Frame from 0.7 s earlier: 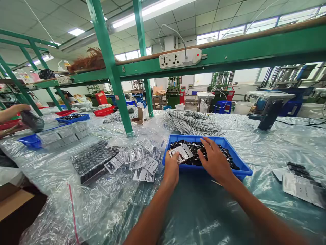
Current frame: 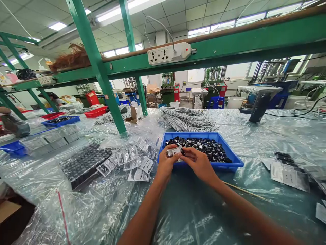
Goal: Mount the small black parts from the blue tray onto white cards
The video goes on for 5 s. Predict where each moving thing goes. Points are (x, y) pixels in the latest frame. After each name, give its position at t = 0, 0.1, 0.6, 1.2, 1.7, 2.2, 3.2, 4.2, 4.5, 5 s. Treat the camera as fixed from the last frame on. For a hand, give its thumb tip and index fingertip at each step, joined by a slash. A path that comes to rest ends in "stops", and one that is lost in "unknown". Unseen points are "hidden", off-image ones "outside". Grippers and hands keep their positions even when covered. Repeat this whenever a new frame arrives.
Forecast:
white blister card: (174, 152) (174, 152) (153, 146) hidden hidden hidden hidden hidden hidden hidden
white blister card: (289, 176) (289, 176) (289, 176) (275, 161) (217, 200) (211, 200) (210, 188) (208, 187) (215, 187) (211, 186)
white blister card: hidden hidden hidden hidden (226, 211) (247, 190) (265, 193) stops
thin wooden stick: (247, 191) (247, 191) (247, 191) (247, 191) (247, 191) (247, 191) (227, 165) (223, 167) (234, 161) (227, 164)
left hand: (182, 154)/(176, 148) (182, 154)/(176, 148) (155, 144)/(152, 140) (139, 142)/(130, 134) (176, 147)/(175, 140) (204, 212)/(205, 191) (215, 201)/(207, 188) (212, 197)/(207, 187) (216, 201)/(207, 183) (218, 194)/(209, 184)
right hand: (181, 157)/(180, 151) (183, 157)/(181, 151) (193, 148)/(188, 143) (280, 174)/(270, 160) (216, 183)/(208, 178) (238, 177)/(234, 173) (213, 156)/(220, 175) (205, 165)/(216, 180) (217, 155)/(226, 170) (211, 160)/(220, 175)

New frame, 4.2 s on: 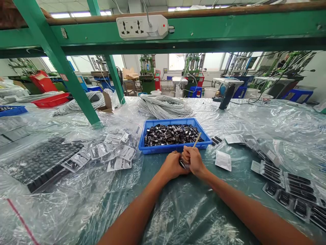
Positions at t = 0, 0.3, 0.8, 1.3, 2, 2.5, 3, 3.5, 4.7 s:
white blister card: (184, 163) (189, 163) (186, 163) (192, 164) (192, 165) (176, 150) (157, 137) (160, 140) (156, 140)
thin wooden stick: (195, 144) (203, 139) (198, 142) (209, 140) (205, 144) (201, 165) (209, 177) stops
left hand: (188, 171)/(183, 165) (190, 174)/(183, 162) (192, 169)/(185, 162) (194, 172)/(186, 161) (194, 173)/(189, 164) (176, 142)/(178, 145) (158, 137)/(160, 135) (154, 138)/(156, 134) (151, 137)/(152, 135)
right hand: (182, 147)/(190, 157) (191, 137)/(198, 148) (187, 142)/(194, 153) (197, 136)/(204, 148) (192, 147)/(204, 156) (201, 156)/(201, 158) (161, 138)/(158, 136) (178, 128)/(178, 128) (173, 131)/(172, 126)

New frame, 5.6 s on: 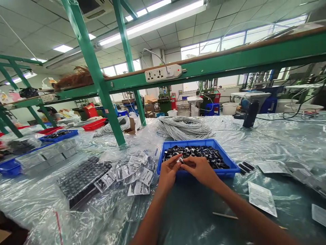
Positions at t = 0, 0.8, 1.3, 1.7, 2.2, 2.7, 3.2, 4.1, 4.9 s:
white blister card: (180, 160) (170, 158) (156, 155) (151, 191) stops
white blister card: (262, 199) (262, 199) (262, 199) (263, 196) (234, 195) (234, 204) (227, 202) stops
thin wooden stick: (246, 220) (246, 220) (250, 222) (287, 203) (247, 188) (247, 180) (241, 180) (244, 179) (244, 183)
left hand: (184, 163)/(183, 156) (168, 155)/(166, 151) (162, 153)/(157, 146) (199, 174)/(200, 169) (236, 211)/(223, 195) (240, 221)/(230, 201) (233, 217)/(225, 197) (234, 216)/(227, 199) (233, 215)/(224, 202)
right hand: (182, 166)/(181, 167) (187, 157)/(182, 156) (229, 224)/(224, 217) (270, 206)/(265, 190) (239, 159)/(232, 173) (233, 167)/(237, 186) (224, 169)/(227, 188) (226, 168)/(232, 184) (225, 178)/(238, 195)

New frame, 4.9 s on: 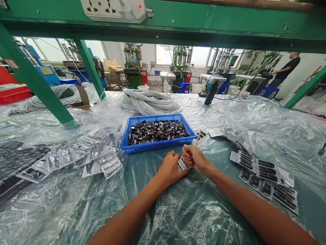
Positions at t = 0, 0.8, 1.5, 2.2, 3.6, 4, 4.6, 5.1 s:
white blister card: (182, 163) (184, 166) (154, 139) (135, 136) (136, 135) (133, 128) (131, 128) (130, 125)
thin wooden stick: (196, 145) (195, 146) (209, 166) stops
left hand: (186, 169)/(182, 163) (190, 170)/(183, 162) (151, 136)/(150, 130) (130, 133)/(130, 130) (131, 130)/(130, 130) (130, 129)/(130, 126) (128, 129)/(128, 126) (125, 128)/(124, 128)
right hand: (183, 144)/(191, 155) (181, 146)/(188, 156) (161, 142)/(154, 135) (142, 126)/(141, 129) (142, 130)/(137, 131) (136, 136)/(128, 132) (137, 132)/(136, 135) (136, 132)/(133, 133)

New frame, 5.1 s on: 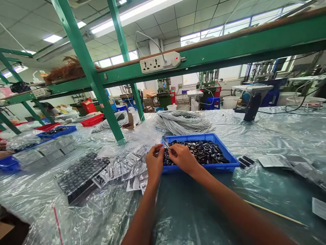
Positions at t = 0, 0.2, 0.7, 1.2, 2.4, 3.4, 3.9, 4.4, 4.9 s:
white blister card: (165, 144) (152, 151) (113, 174) stops
white blister card: (274, 161) (274, 161) (251, 176) (228, 190) (226, 203) (225, 199) (224, 204) (228, 203) (230, 206)
thin wooden stick: (275, 213) (275, 213) (275, 213) hidden (249, 179) (260, 177) (242, 181) (247, 187) (243, 187)
left hand: (162, 147)/(161, 146) (135, 149)/(132, 146) (152, 147)/(150, 140) (198, 168)/(199, 163) (232, 217)/(221, 200) (233, 222)/(218, 193) (234, 222)/(222, 199) (232, 224)/(219, 197) (234, 219)/(224, 207)
right hand: (171, 151)/(168, 152) (175, 149)/(170, 139) (243, 168)/(243, 166) (244, 183)/(240, 187) (223, 168)/(231, 184) (230, 170)/(242, 186) (221, 170)/(229, 186) (228, 172)/(240, 188) (220, 174)/(228, 191)

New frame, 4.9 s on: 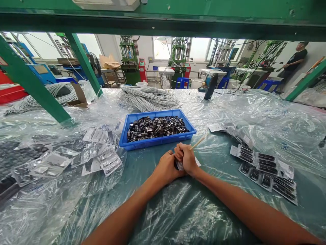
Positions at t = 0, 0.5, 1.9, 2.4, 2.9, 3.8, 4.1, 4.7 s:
white blister card: (184, 164) (182, 155) (131, 128) (128, 131) (123, 133) (125, 135) (106, 133) hidden
thin wooden stick: (193, 148) (198, 132) (199, 155) (199, 155) hidden hidden hidden (191, 151)
left hand: (186, 172)/(180, 166) (182, 166)/(177, 151) (128, 125)/(129, 128) (132, 130)/(129, 128) (126, 132)/(122, 134) (134, 134)/(128, 131) (112, 132)/(105, 128) (94, 126)/(85, 116)
right hand: (179, 142)/(184, 154) (187, 139)/(197, 145) (135, 133)/(129, 127) (131, 136)/(130, 130) (142, 131)/(141, 130) (133, 134)/(134, 132) (140, 131)/(137, 129) (200, 155)/(192, 154)

